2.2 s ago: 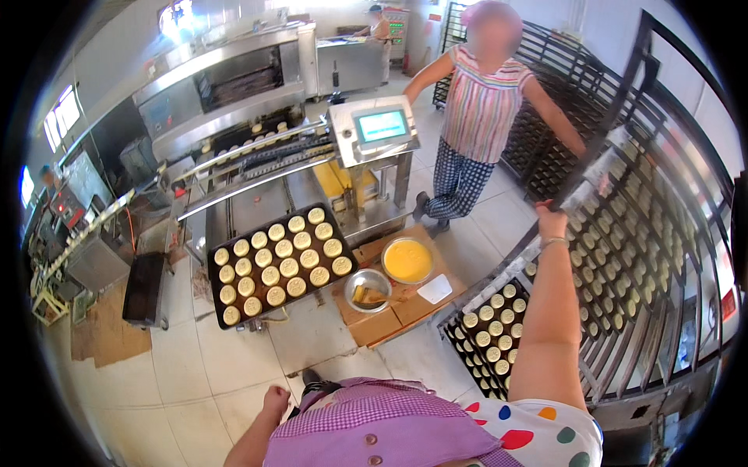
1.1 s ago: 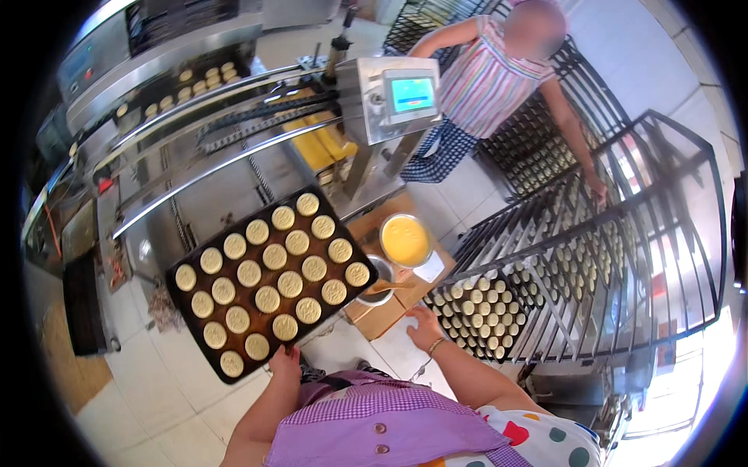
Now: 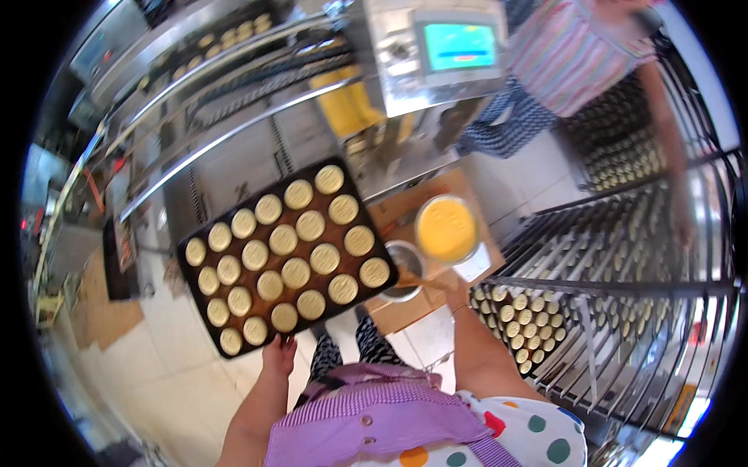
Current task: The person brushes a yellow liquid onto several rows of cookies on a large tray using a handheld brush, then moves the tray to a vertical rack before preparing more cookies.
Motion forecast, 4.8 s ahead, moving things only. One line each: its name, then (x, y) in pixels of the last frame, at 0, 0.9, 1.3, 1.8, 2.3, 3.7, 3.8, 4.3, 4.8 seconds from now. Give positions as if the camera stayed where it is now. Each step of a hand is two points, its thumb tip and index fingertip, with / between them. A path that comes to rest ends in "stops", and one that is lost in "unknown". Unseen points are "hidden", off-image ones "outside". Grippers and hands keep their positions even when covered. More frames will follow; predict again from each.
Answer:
wooden-handled pastry brush: (421, 281) (421, 264) (442, 259) (482, 240) (450, 254) (267, 201) (287, 195) (293, 230) (345, 206)
left hand: (277, 335)/(281, 332) (279, 339)/(285, 338) (275, 340)/(281, 339) (275, 341)/(281, 339) (285, 343)/(293, 342) (269, 386)/(267, 378) (269, 387)/(267, 380) (274, 386)/(273, 379) (288, 381)/(287, 374)
right hand: (442, 286)/(458, 276) (419, 271)/(421, 260) (437, 262)/(439, 251) (474, 243)/(478, 240) (447, 262)/(451, 247) (286, 203)/(294, 191) (302, 192)/(314, 186) (305, 239)/(315, 237) (342, 221)/(352, 212)

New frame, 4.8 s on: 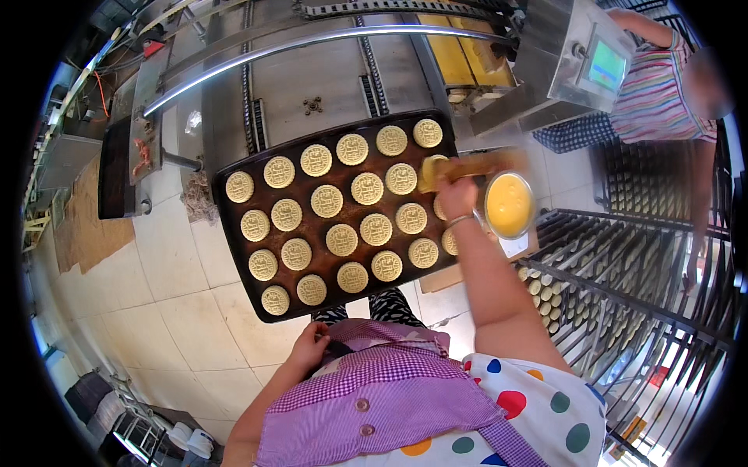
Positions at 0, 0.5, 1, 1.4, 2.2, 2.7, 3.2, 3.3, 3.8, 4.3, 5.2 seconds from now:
wooden-handled pastry brush: (463, 168) (512, 187) (527, 226) (516, 238) (432, 223) (452, 220) (406, 266) (452, 255) (497, 235) (258, 290) (279, 203)
left hand: (329, 339)/(327, 330) (361, 336)/(358, 328) (370, 335)/(366, 327) (362, 336)/(358, 330) (295, 352)/(291, 345) (279, 357)/(275, 351) (278, 352)/(274, 346) (279, 354)/(275, 348) (284, 354)/(281, 347) (281, 364)/(277, 359) (263, 310)/(257, 298)
right hand: (435, 178)/(444, 170) (495, 192)/(501, 185) (517, 224)/(516, 224) (508, 242)/(512, 233) (410, 231)/(421, 215) (427, 217)/(439, 213) (389, 272)/(396, 260) (430, 260)/(435, 256) (481, 241)/(485, 241) (268, 307)/(267, 294) (280, 224)/(291, 220)

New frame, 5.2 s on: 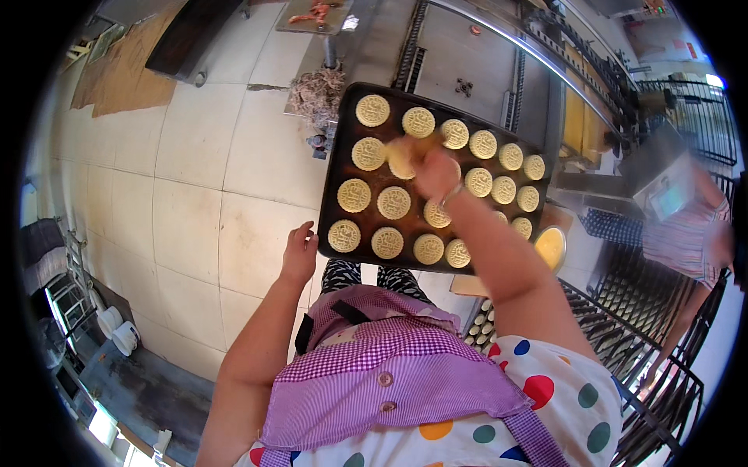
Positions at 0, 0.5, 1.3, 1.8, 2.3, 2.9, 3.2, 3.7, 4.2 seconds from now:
black baking tray of cookies: (437, 181) (431, 191) (424, 189) (426, 186) (421, 183) (417, 217) (426, 257) (448, 339) (462, 345)
wooden-handled pastry brush: (414, 149) (505, 187) (550, 160) (514, 282) hidden hidden hidden hidden (505, 273)
left hand: (314, 239)/(312, 224) (304, 230)/(305, 216) (291, 223)/(289, 209) (293, 224)/(291, 208) (290, 217)/(289, 208) (294, 224)/(304, 215) (326, 267)/(341, 238) (449, 328)/(459, 312) (489, 319)/(491, 308)
right hand: (406, 168)/(411, 170) (498, 195)/(497, 190) (550, 171)/(551, 167) (510, 281)/(517, 272) (509, 277)/(495, 272) (516, 290)/(497, 287) (477, 351)/(459, 344) (431, 414)/(419, 402) (434, 411)/(422, 401)

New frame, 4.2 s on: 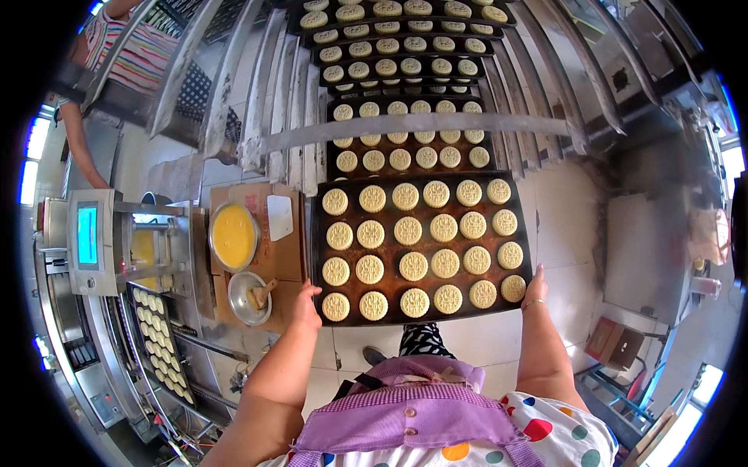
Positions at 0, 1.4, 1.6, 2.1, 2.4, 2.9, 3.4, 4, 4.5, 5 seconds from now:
black baking tray of cookies: (418, 249) (406, 155) stops
frayed gray-brown rag: (228, 429) (228, 429) (228, 429) (228, 429) (228, 429) (228, 429) (228, 429) (227, 427) (246, 431) outside
left hand: (317, 290)/(317, 275) (354, 339)/(352, 331) (361, 340)/(360, 331) (329, 415)/(329, 409) (313, 446)/(312, 441) outside/(253, 465) (301, 464)/(299, 460) outside outside (195, 465)/(194, 458)
right hand: (541, 263)/(531, 274) (453, 254)/(450, 253) (407, 295)/(404, 288) outside outside outside outside (243, 433)/(230, 422) (251, 430)/(247, 426) outside

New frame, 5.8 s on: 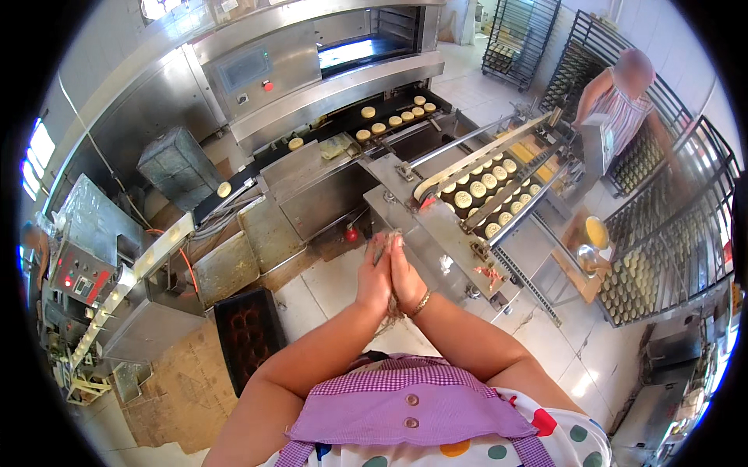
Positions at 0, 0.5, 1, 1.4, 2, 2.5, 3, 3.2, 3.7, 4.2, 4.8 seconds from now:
frayed gray-brown rag: (392, 286) (435, 277) (428, 268) (443, 267) (466, 264) (468, 288) (460, 271) (460, 272) (482, 288) (433, 274) (440, 295)
left hand: (388, 247)/(385, 242) (397, 259)/(405, 273) (427, 257)/(421, 244) (433, 254)/(441, 235) (479, 293)/(466, 258) (440, 207)/(444, 187) (463, 242)/(455, 214) (462, 241)/(448, 216) (490, 273)/(484, 250) (416, 249)/(428, 247) (456, 285)/(443, 258)
right hand: (399, 238)/(379, 239) (420, 251)/(411, 276) (435, 253)/(415, 235) (447, 269)/(452, 228) (447, 230)/(444, 212) (468, 236)/(429, 232) (458, 249)/(449, 231) (465, 250)/(448, 229) (480, 226)/(441, 223) (458, 266)/(441, 284) (411, 268)/(414, 244)

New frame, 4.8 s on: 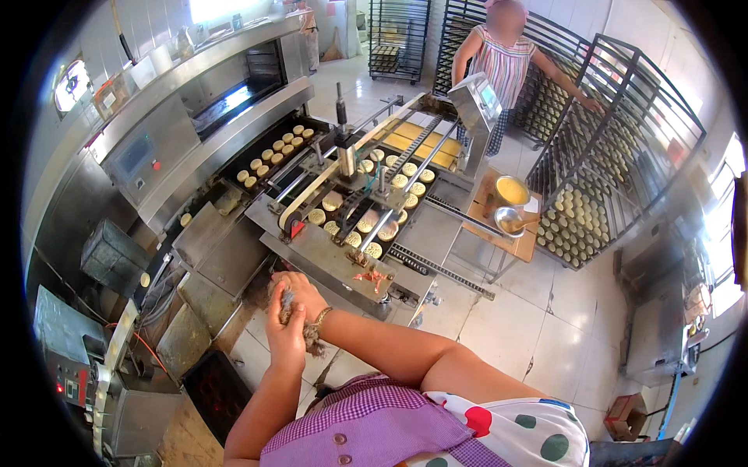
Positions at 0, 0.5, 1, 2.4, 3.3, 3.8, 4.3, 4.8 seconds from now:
frayed gray-brown rag: (297, 318) (270, 306) (279, 314) (303, 319) (304, 322) (273, 325) (337, 350) (397, 307)
left hand: (301, 305)/(287, 284) (260, 288)/(257, 277) (254, 278)/(275, 262) (283, 288)/(277, 273) (296, 312)/(302, 291) (262, 311)/(264, 303) (299, 345)/(325, 342) (310, 414)/(307, 408)
right hand: (278, 300)/(275, 277) (289, 347)/(277, 301) (280, 333)/(269, 311) (302, 302)/(293, 294) (298, 279)/(300, 262) (285, 340)/(274, 334) (334, 351)/(329, 330) (403, 325)/(392, 315)

